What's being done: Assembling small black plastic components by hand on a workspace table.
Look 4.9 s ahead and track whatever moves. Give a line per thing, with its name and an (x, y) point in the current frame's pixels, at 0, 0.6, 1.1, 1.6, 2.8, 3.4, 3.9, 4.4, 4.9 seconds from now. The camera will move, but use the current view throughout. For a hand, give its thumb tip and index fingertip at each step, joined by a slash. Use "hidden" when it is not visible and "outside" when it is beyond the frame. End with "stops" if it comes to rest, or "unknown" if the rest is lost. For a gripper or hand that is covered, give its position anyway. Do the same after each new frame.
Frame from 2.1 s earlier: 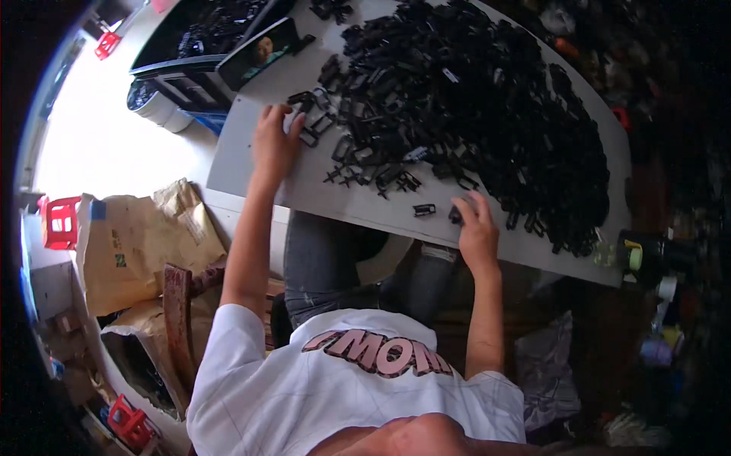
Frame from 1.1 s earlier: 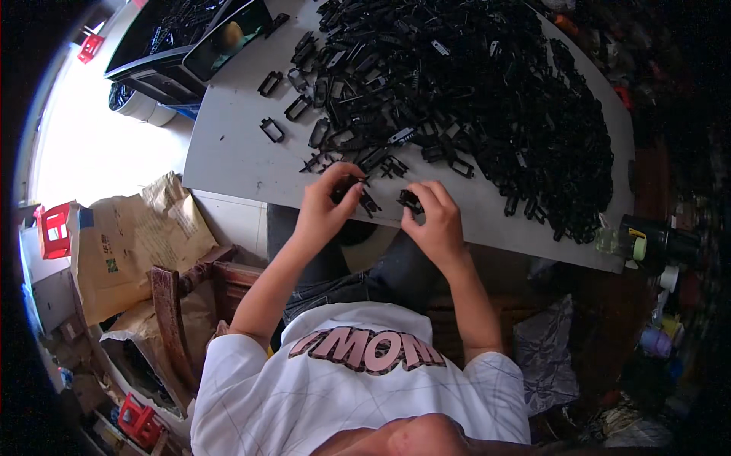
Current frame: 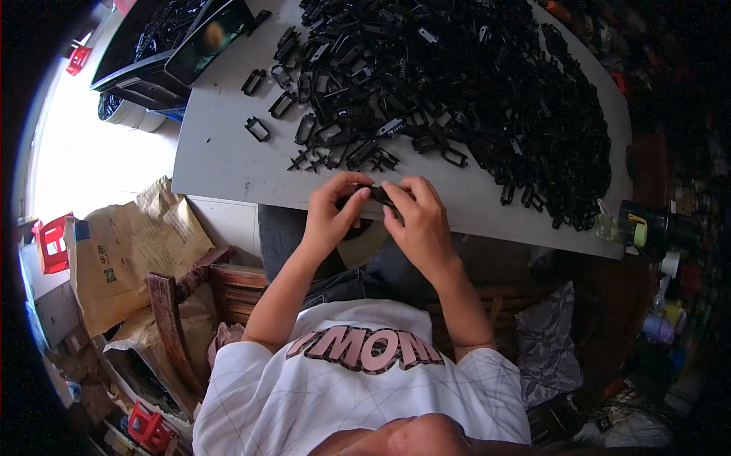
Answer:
black plastic buckle piece: (361, 195) (373, 208) (362, 213) (326, 210) (305, 197) hidden hidden hidden hidden
black plastic cover piece: (385, 197) (393, 215) hidden hidden hidden hidden hidden hidden hidden
long black plastic piece: (258, 21) (258, 21) (258, 21) (258, 21) (258, 21) (258, 21) (258, 21) (281, 70) (318, 148)
left hand: (369, 195)/(368, 184) (379, 218)/(375, 193) (361, 215)/(363, 202) (348, 207)/(337, 209) (315, 193)/(321, 183) (274, 50)/(271, 45) (283, 32)/(280, 32) (277, 28)/(275, 20) (332, 148)/(343, 125)
right hand: (392, 209)/(388, 184) (387, 227)/(396, 217) (384, 212)/(389, 201) (405, 187)/(413, 177) (410, 197)/(418, 182) stops

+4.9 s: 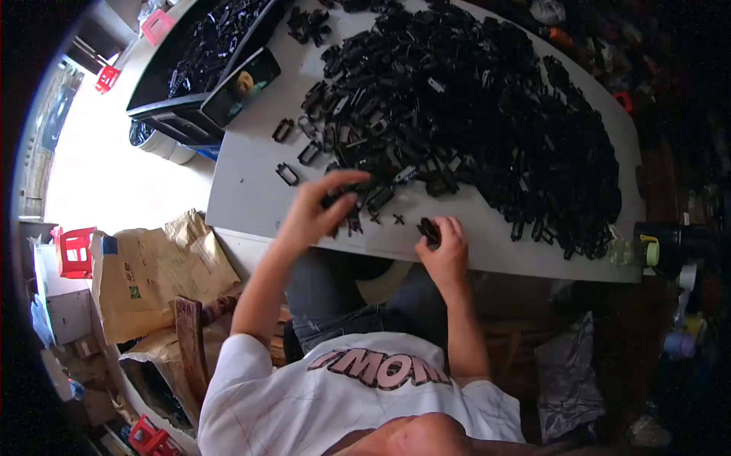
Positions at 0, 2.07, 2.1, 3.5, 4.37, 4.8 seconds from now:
left hand: (353, 194)/(363, 174) (383, 261)/(392, 253) (382, 258)/(391, 250) (380, 239)/(385, 235) (376, 232)/(380, 228) (432, 234)/(436, 228)
right hand: (425, 239)/(434, 223) (442, 202)/(451, 193) (446, 204)/(454, 195) (487, 202)/(491, 189) (486, 163)/(480, 142) (556, 147)/(568, 133)

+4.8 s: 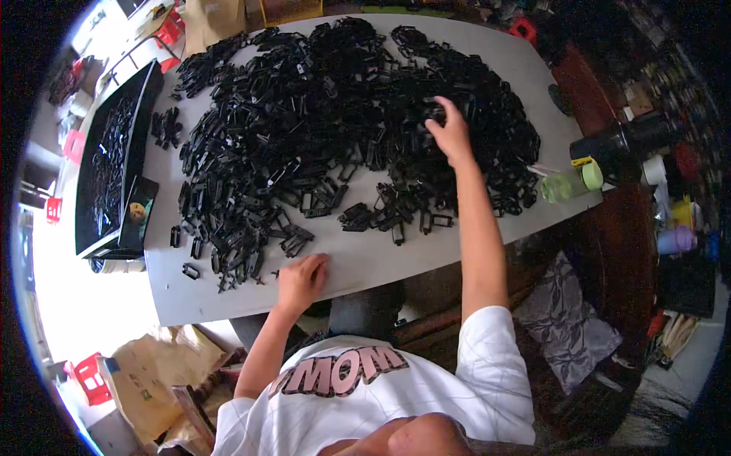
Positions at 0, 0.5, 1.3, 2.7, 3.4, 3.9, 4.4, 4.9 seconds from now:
small black plastic clip: hidden hidden hidden hidden (335, 254) (295, 242) (337, 253) (357, 238)
left hand: (323, 268)/(324, 261) (320, 269)/(323, 259) (322, 271)/(324, 259) (325, 271)/(328, 261) (320, 271)/(321, 261) (301, 293)/(305, 283) (263, 297)/(265, 284) (301, 283)/(300, 270)
right hand: (427, 120)/(435, 98) (374, 125)/(365, 115) (389, 87)/(386, 79) (404, 82)/(401, 79) (350, 255)/(339, 246) (311, 247)/(296, 239) (342, 252)/(339, 238) (357, 242)/(367, 226)

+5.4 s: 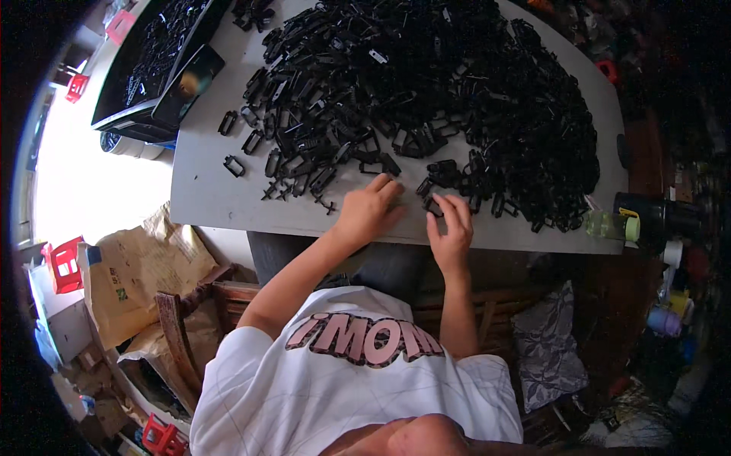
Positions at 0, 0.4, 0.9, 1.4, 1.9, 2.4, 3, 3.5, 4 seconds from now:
bunch of black plastic pieces: (252, 13) (252, 13) (252, 13) (252, 13) (254, 6) (267, 3) (274, 11) (269, 11) (240, 4)
black plastic cover piece: hidden (403, 204) (394, 204) (416, 202) (416, 207) (413, 215) (412, 207) stops
left hand: (401, 209)/(400, 190) (394, 214)/(399, 194) (389, 213)/(396, 194) (299, 137)/(301, 116) (270, 18)/outside (282, 15)/outside (288, 26)/(277, 7) (284, 24)/(265, 9) (255, 21)/(237, 5)
right hand: (435, 213)/(441, 196) (430, 217)/(432, 199) (408, 216)/(407, 197) (417, 205)/(422, 190) (412, 213)/(422, 196) (410, 220)/(419, 204) (408, 213)/(418, 197) stops

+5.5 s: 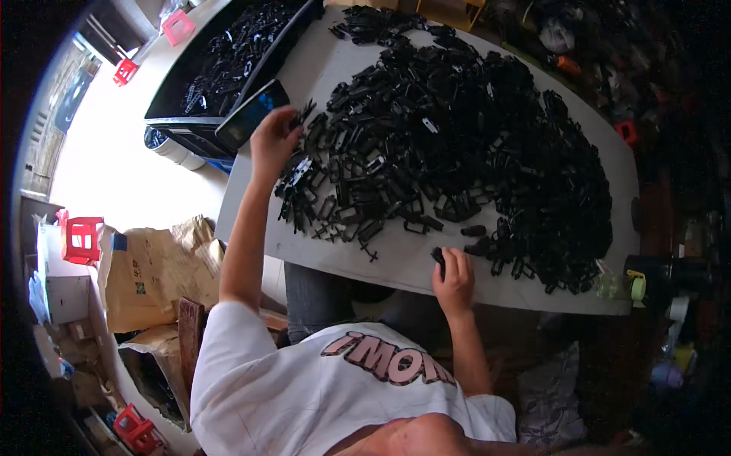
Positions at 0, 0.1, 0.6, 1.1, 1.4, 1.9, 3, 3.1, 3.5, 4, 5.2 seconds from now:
black plastic cover piece: (439, 259) (434, 261) (403, 274) (402, 284) (398, 289) (399, 271) (413, 266) stops
black plastic buckle piece: (299, 116) (301, 180) (380, 267) (388, 276) (390, 285) hidden hidden hidden hidden hidden hidden
left hand: (300, 133)/(294, 113) (314, 182)/(312, 161) (380, 274)/(390, 257) (386, 283)/(395, 263) (388, 290)/(400, 276) (404, 262)/(403, 259) (422, 260)/(417, 255) stops
right hand: (438, 263)/(446, 249) (435, 265)/(442, 252) (405, 284)/(406, 264) (402, 292)/(406, 273) (401, 297)/(407, 299) (478, 222)/(476, 218) (511, 151)/(508, 135) (518, 153)/(516, 142) (575, 160)/(576, 158) (495, 148)/(496, 131) (554, 140)/(558, 137)

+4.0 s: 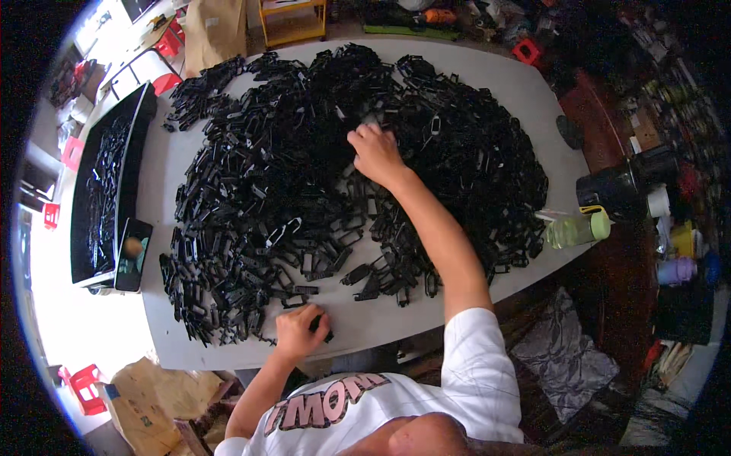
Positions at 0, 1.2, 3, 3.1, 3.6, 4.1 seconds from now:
black plastic cover piece: (321, 328) (322, 329) (246, 343) (253, 345) hidden hidden
black plastic buckle piece: hidden hidden hidden hidden (198, 300) (222, 335)
left hand: (325, 318)/(319, 316) (324, 321)/(319, 320) (247, 336)/(245, 330) (255, 343)/(253, 335) (206, 302)/(191, 298) (235, 328)/(225, 313)
right hand: (360, 158)/(353, 138) (426, 111)/(432, 104) (291, 320)/(275, 313) (276, 312)/(261, 305) (278, 302)/(271, 296) (358, 301)/(348, 291)

